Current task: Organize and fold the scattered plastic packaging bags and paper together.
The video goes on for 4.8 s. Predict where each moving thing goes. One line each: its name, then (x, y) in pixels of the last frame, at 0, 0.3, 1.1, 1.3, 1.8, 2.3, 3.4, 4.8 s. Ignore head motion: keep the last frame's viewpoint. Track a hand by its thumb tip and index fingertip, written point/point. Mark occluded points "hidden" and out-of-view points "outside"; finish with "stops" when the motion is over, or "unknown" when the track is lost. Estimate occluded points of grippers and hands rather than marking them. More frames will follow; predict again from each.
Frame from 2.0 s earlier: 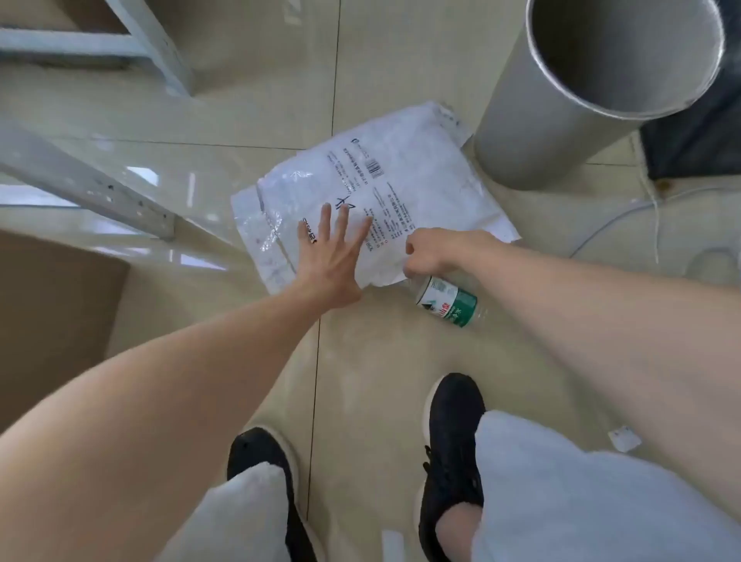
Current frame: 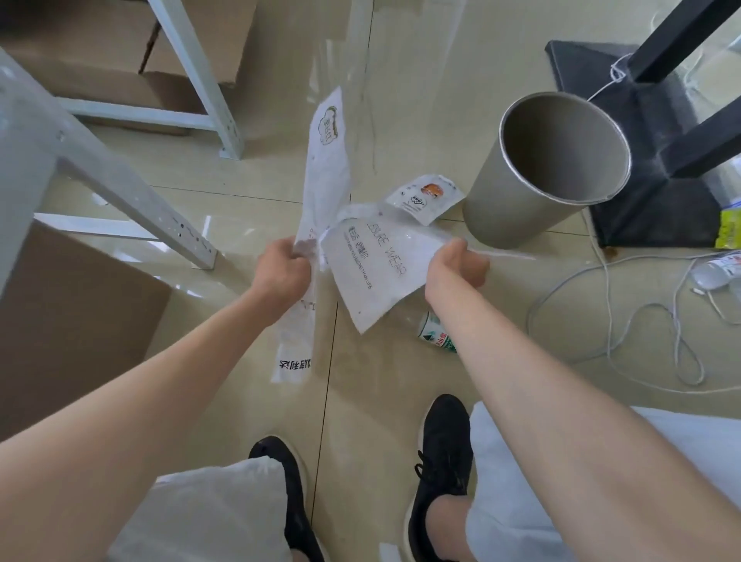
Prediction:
large white printed plastic bag: (315, 232) (317, 227) (287, 261) (284, 300) (255, 284) (261, 308) (290, 342) (278, 289)
white paper packaging sheet: (382, 261) (344, 258) (302, 248) (304, 259) (289, 252) (296, 264) (317, 328) (311, 275)
small snack pouch with orange picture: (426, 197) (426, 197) (426, 197) (426, 197) (420, 191) (415, 214) (269, 281) hidden
left hand: (302, 249)/(321, 252) (308, 259)/(335, 240) (289, 235)/(295, 243) (269, 249)/(284, 242) (256, 235)/(268, 235) (267, 251)/(281, 249) (263, 263)/(272, 264) (273, 246)/(281, 245)
right hand: (461, 250)/(454, 256) (369, 210)/(368, 223) (325, 279)/(286, 247) (358, 268)/(332, 254) (391, 213)/(415, 189) (411, 231)/(412, 232) (302, 292)/(279, 278) (402, 208)/(402, 207)

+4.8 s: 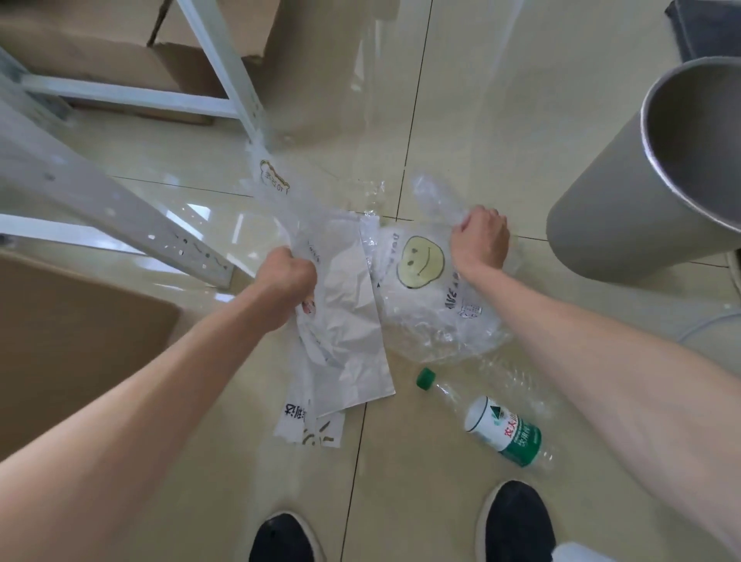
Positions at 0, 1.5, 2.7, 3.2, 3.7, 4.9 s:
large white printed plastic bag: (299, 336) (264, 236) (326, 409) (326, 397) (333, 416) (322, 399)
white paper packaging sheet: (345, 319) (351, 344) (367, 354) (365, 346) (380, 370) (368, 367)
small clear plastic bag: (440, 203) (298, 199) (265, 195) (259, 186) (253, 145) (235, 181)
smiley-face plastic bag: (434, 284) (433, 275) (306, 315) (305, 301) (307, 293) (293, 236)
frosted translucent plastic pouch: hidden hidden (440, 268) (455, 277) (321, 237) (314, 269)
left hand: (295, 277)/(306, 275) (281, 266)/(285, 244) (267, 284)/(287, 263) (262, 277)/(278, 253) (296, 280)/(308, 251) (261, 278)/(264, 259)
right hand: (470, 224)/(470, 222) (467, 273)/(458, 269) (433, 302)/(433, 275) (461, 266)/(456, 279) (368, 180)/(292, 244) (368, 238)/(332, 271)

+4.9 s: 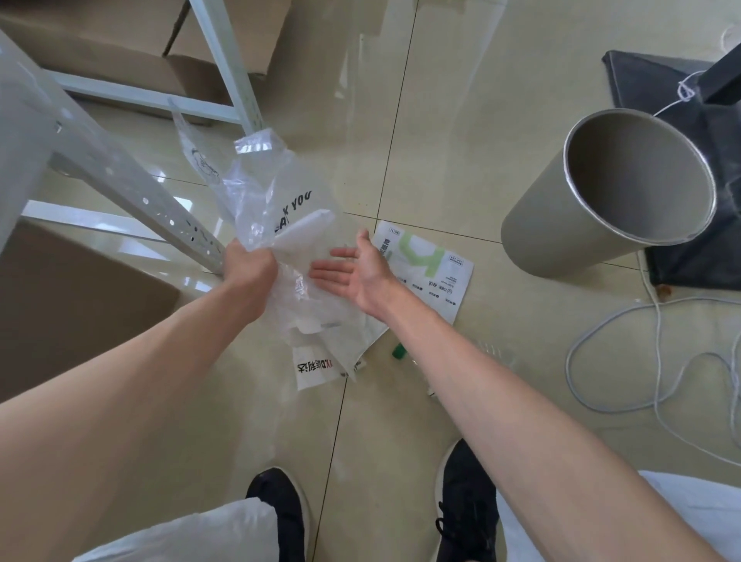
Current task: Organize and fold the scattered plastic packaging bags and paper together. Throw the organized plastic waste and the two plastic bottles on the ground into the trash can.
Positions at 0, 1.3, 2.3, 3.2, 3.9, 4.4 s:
large white printed plastic bag: (315, 362) (351, 368) (326, 366) (349, 371) (331, 376) (390, 364)
white paper packaging sheet: (353, 336) (381, 339) (377, 312) (403, 342) (403, 328) hidden
small clear plastic bag: (257, 180) (294, 196) (253, 205) (269, 201) (272, 212) (332, 137)
smiley-face plastic bag: (295, 226) (326, 261) (297, 248) hidden hidden hidden
frosted translucent plastic pouch: (310, 255) (342, 308) hidden hidden hidden hidden
white pouch with green logo: (423, 272) (342, 262) (326, 276) (361, 255) (352, 275) hidden
clear bottle with white cap: (486, 353) (486, 353) (452, 341) (329, 264) (324, 269) (391, 233)
green-capped bottle with green label: (417, 365) (417, 365) (417, 365) (417, 365) (497, 358) (466, 258)
left hand: (267, 260)/(268, 245) (310, 256)/(302, 249) (288, 266)/(278, 257) (351, 245)/(335, 251) (340, 251)/(306, 260) (411, 204)/(406, 211)
right hand: (357, 230)/(326, 256) (338, 249)/(340, 269) (459, 361)/(467, 344) (374, 264)/(351, 253) (482, 354)/(508, 347) (410, 197)/(425, 229)

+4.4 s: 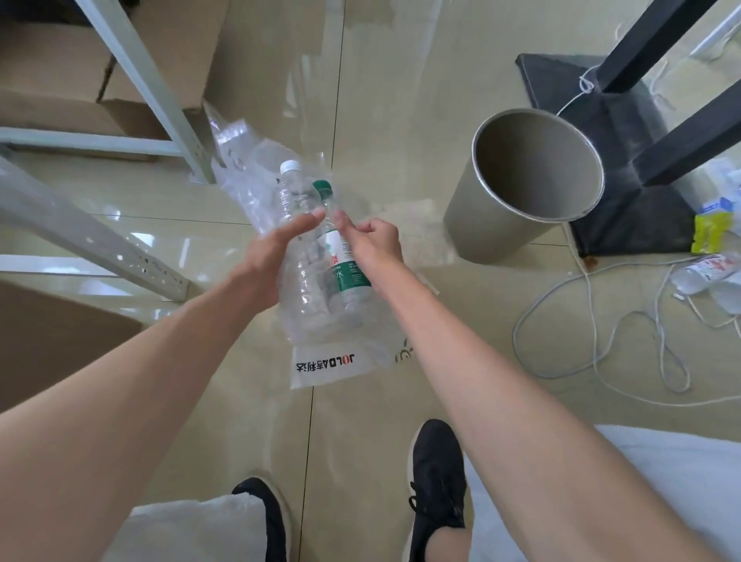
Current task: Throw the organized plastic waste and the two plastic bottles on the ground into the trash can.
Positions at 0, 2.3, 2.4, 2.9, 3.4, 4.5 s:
large white printed plastic bag: (330, 357) (542, 184) (525, 147) (523, 146) (553, 163) (492, 267)
small clear plastic bag: (249, 168) (494, 135) (480, 187) (457, 191) hidden hidden
clear bottle with white cap: (303, 243) (521, 175) (517, 198) (492, 230) (483, 255) (483, 255)
green-capped bottle with green label: (342, 255) (541, 195) (532, 217) (521, 244) (516, 259) (516, 259)
left hand: (325, 216)/(330, 223) (540, 190)/(477, 188) (529, 227)/(473, 220) (505, 249)/(460, 235) (479, 204)/(483, 212) (440, 254)/(434, 250)
right hand: (330, 210)/(349, 236) (521, 236)/(528, 234) (506, 261)/(531, 233) (505, 235)/(517, 237) (510, 216)/(512, 207) (492, 256)/(496, 253)

